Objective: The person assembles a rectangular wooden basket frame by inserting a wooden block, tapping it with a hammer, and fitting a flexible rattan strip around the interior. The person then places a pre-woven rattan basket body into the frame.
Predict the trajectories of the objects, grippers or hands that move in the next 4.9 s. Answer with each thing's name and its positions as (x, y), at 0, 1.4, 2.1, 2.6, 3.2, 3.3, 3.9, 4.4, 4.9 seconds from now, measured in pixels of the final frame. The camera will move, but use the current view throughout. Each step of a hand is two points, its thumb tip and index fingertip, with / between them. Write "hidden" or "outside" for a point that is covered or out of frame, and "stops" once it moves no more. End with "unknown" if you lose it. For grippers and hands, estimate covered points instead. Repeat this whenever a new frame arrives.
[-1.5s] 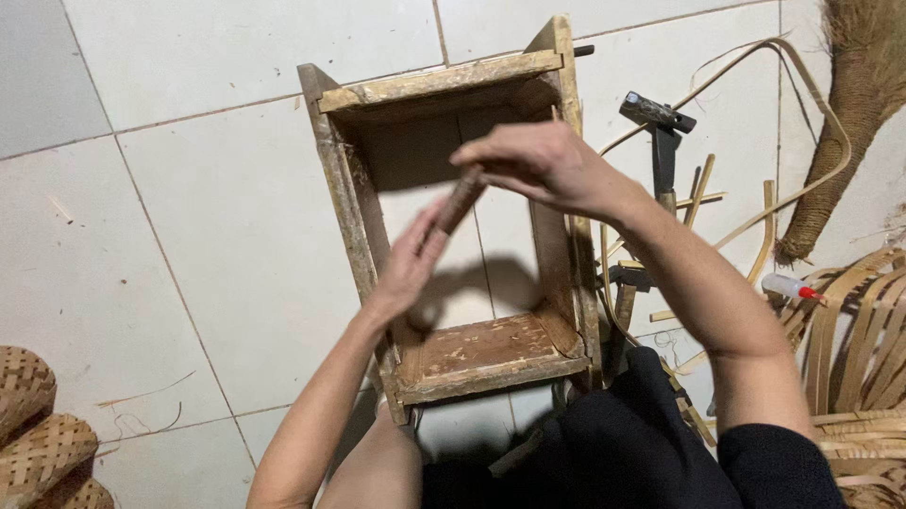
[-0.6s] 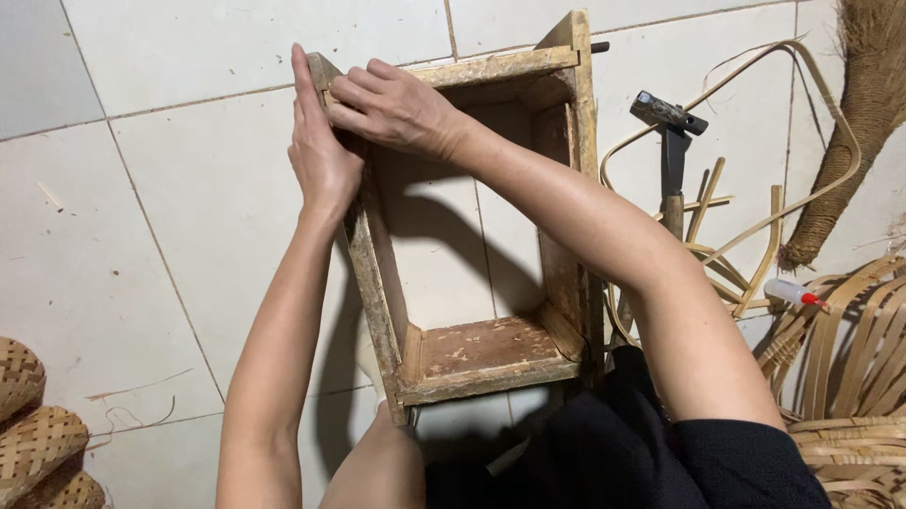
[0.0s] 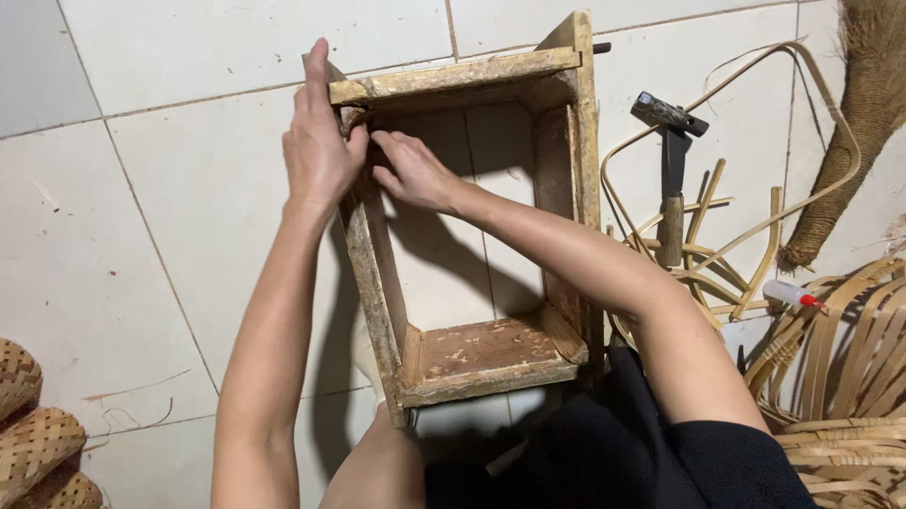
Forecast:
small wooden corner block: (353, 120) (347, 149) (342, 152) (349, 149) (355, 153) (351, 154) hidden hidden (352, 113)
left hand: (348, 127)/(315, 39) (363, 163)/(305, 102) (368, 151)/(312, 96) (369, 149)/(312, 93) (355, 165)/(305, 100) (354, 164)/(304, 102) (337, 121)/(293, 27) (332, 125)/(306, 30) (358, 112)/(339, 64)
right hand: (373, 165)/(371, 132) (338, 102)/(323, 84) (323, 103)/(311, 91) (320, 94)/(306, 82) (333, 112)/(331, 100) (339, 113)/(334, 97) (340, 78)/(319, 45) (349, 95)/(327, 60) (370, 164)/(379, 143)

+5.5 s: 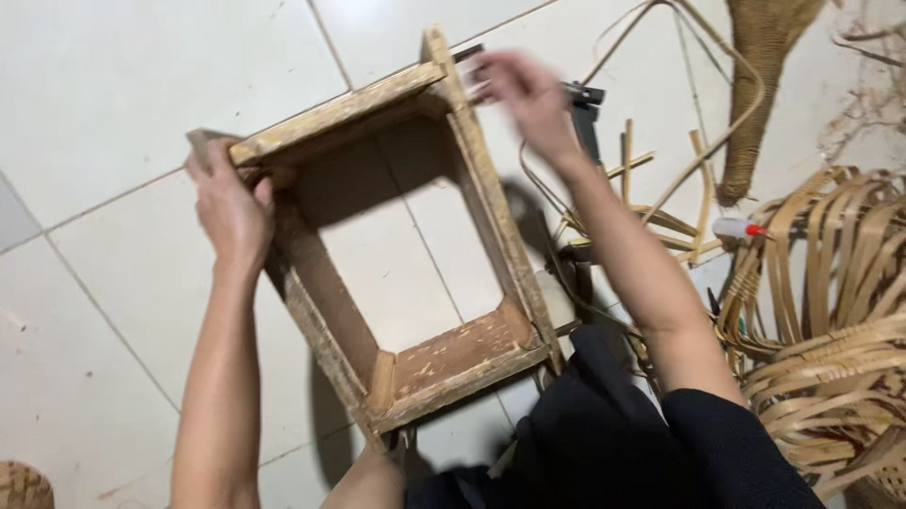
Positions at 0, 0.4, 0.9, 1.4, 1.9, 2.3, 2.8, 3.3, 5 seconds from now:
rectangular wooden mold frame: (394, 252) (395, 265) (388, 263) (402, 253) (407, 255) (408, 259) (411, 254) (406, 254) (401, 232)
dark metal socket wrench: (578, 96) (546, 88) (452, 77) (472, 67) (496, 60) (495, 61) (494, 62) (491, 61) hidden
left hand: (266, 187)/(235, 147) (268, 187)/(164, 110) (264, 188)/(222, 157) (272, 180)/(226, 145) (276, 181)/(237, 151) (279, 185)/(189, 112) (284, 189)/(249, 130) (283, 190)/(242, 128) (283, 177)/(223, 90)
right hand: (481, 95)/(467, 81) (540, 97)/(545, 77) (456, 86)/(465, 78) (439, 58)/(458, 64) (454, 93)/(456, 81) (455, 100)/(446, 90) (440, 54)/(453, 70) (465, 62)/(446, 47) unknown

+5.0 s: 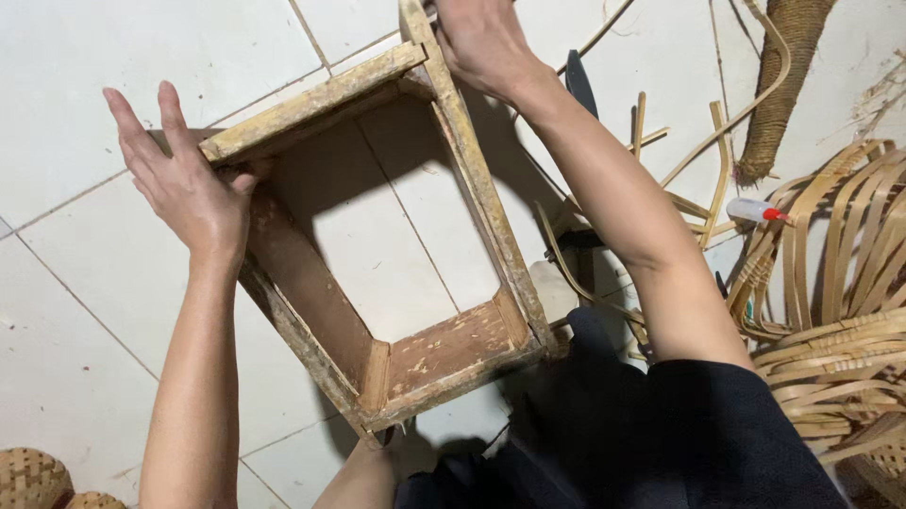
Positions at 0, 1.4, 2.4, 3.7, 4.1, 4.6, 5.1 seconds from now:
rectangular wooden mold frame: (389, 238) (391, 251) (386, 276) (393, 283) (397, 284) (394, 281) (404, 283)
small wooden corner block: (255, 170) (240, 189) (215, 210) stops
dark metal socket wrench: hidden hidden hidden outside outside (464, 59) (452, 74)
left hand: (256, 182)/(168, 94) (241, 194)/(199, 140) (144, 165)/(187, 155) (196, 180)/(186, 164) (202, 178)/(186, 164) (193, 177)/(184, 178) (218, 178)/(220, 183)

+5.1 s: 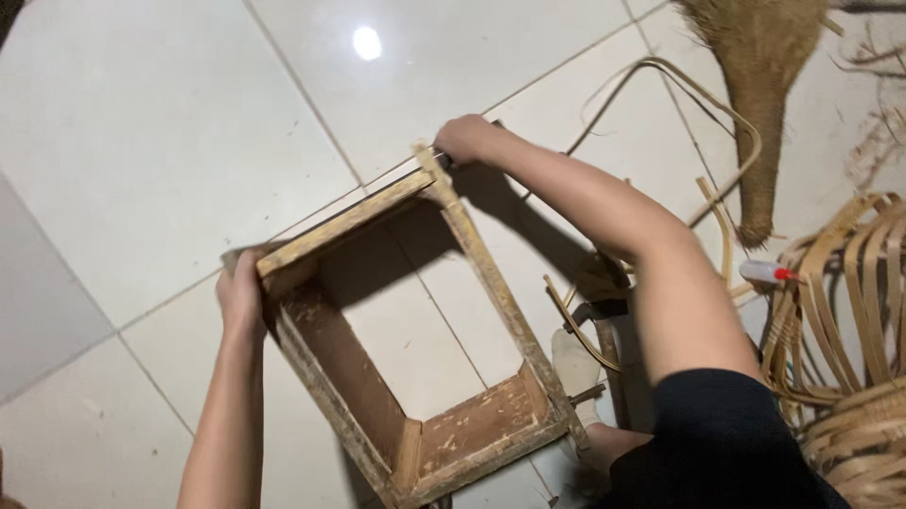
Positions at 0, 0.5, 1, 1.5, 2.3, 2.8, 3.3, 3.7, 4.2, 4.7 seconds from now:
rectangular wooden mold frame: (413, 339) (426, 325) (422, 321) (418, 325) (418, 321) (411, 318) stops
dark metal socket wrench: (450, 156) (499, 121) (500, 117) (504, 115) (509, 111) hidden hidden hidden (493, 102) (494, 105)
left hand: (254, 252)/(256, 256) (271, 233)/(287, 242) (296, 259)/(236, 220) (288, 263)/(229, 222) (284, 264)/(227, 221) (284, 261)/(226, 219) (282, 261)/(221, 212) (278, 259)/(218, 211) (274, 263)/(215, 213) (283, 258)/(219, 212)
right hand: (453, 160)/(449, 154) (446, 140)/(447, 129) (450, 140)/(457, 126) (458, 144)/(458, 141) (451, 136)/(466, 136) (464, 141)/(479, 136) (457, 125)/(469, 127) (455, 125)/(460, 120) (438, 127)/(436, 126) (436, 124)/(437, 122)

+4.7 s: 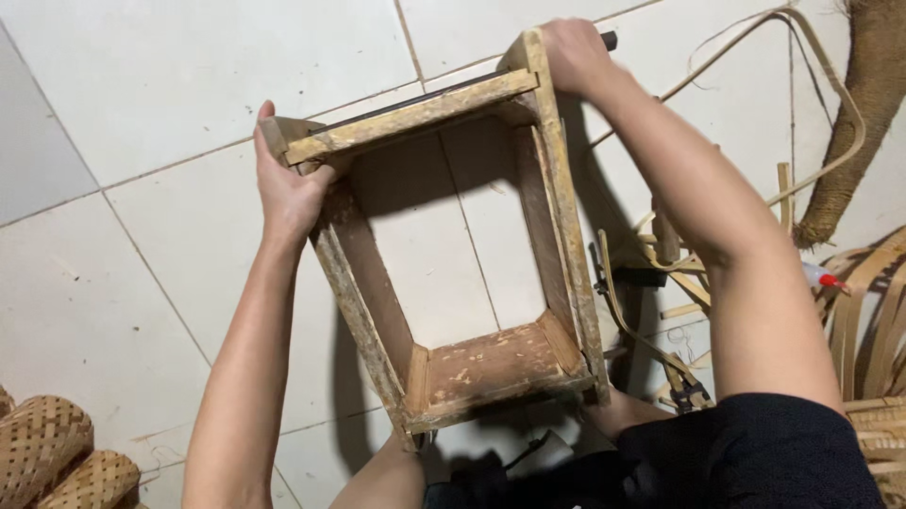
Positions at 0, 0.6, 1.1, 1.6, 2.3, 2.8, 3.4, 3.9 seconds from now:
dark metal socket wrench: (592, 45) (575, 57) (587, 47) (586, 49) (584, 52) (598, 61) (600, 55) (601, 51)
left hand: (327, 172)/(263, 103) (322, 184)/(269, 119) (329, 178)/(309, 141) (329, 170)/(305, 143) (332, 170)/(309, 137) (314, 142)/(318, 132) (339, 185)/(310, 147) (333, 180)/(302, 132)
right hand: (519, 53)/(518, 51) (514, 51)/(517, 53) (519, 42)/(527, 45) (519, 78)/(514, 71) (511, 51)/(530, 40) (517, 77)/(516, 73) (531, 84)/(527, 79) (533, 71)/(530, 73)

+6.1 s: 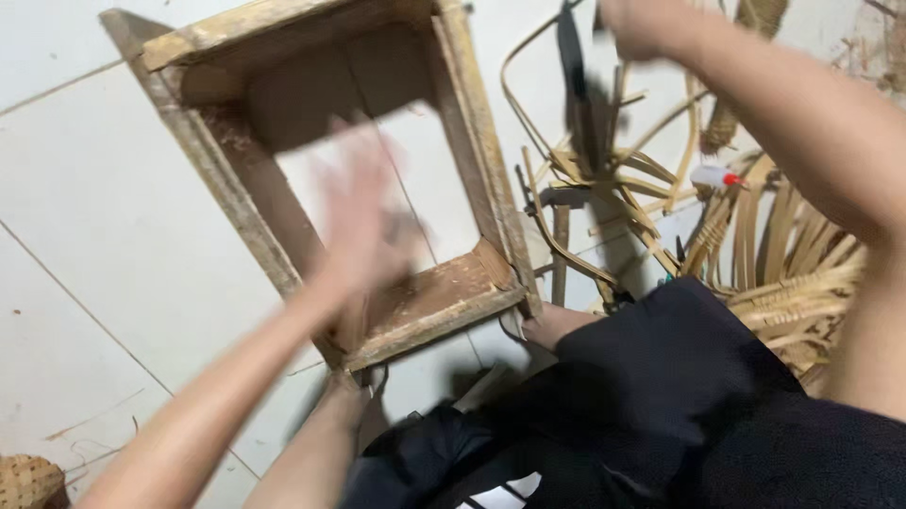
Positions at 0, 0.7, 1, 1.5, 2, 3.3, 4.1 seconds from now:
left hand: (397, 238)/(358, 148) (481, 306)/(482, 264) (482, 305)/(481, 268) (485, 307)/(488, 271) (486, 302)/(485, 266) (341, 383)/(308, 314) (288, 338)/(272, 292)

